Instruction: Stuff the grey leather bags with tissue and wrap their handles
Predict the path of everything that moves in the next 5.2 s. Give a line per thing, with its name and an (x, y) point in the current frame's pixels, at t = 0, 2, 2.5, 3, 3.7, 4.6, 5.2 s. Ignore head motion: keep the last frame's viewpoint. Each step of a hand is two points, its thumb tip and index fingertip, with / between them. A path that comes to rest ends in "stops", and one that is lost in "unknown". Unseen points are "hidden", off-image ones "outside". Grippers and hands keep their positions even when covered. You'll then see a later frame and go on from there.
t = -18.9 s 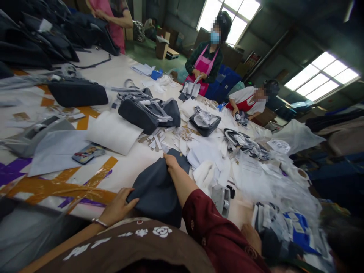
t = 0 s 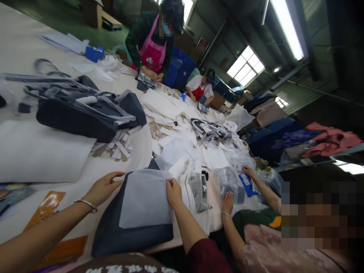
white translucent tissue sheet: (146, 198) (172, 195) (154, 192) (144, 192) (146, 197) stops
left hand: (124, 182)/(124, 176) (114, 184)/(120, 180) (142, 166)/(140, 163) unknown
right hand: (169, 184)/(166, 185) (213, 186)/(212, 180) (179, 180)/(177, 179) (166, 176)/(165, 178) (166, 179)/(169, 173) (155, 181)/(158, 173) (162, 172)/(163, 178)

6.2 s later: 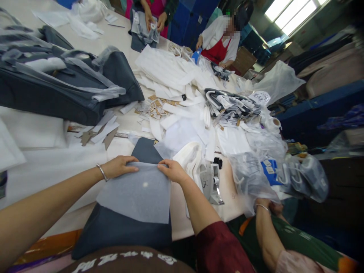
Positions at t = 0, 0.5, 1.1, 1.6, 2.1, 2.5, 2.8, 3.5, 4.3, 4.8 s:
right hand: (158, 167)/(158, 167) (164, 164)/(164, 172) (167, 169)/(168, 164) (156, 170)/(156, 165) (158, 171)/(160, 172) (156, 175)/(159, 169) (159, 176)/(161, 160) (145, 194)/(154, 172) (145, 200)/(146, 190) (146, 199)/(147, 192)

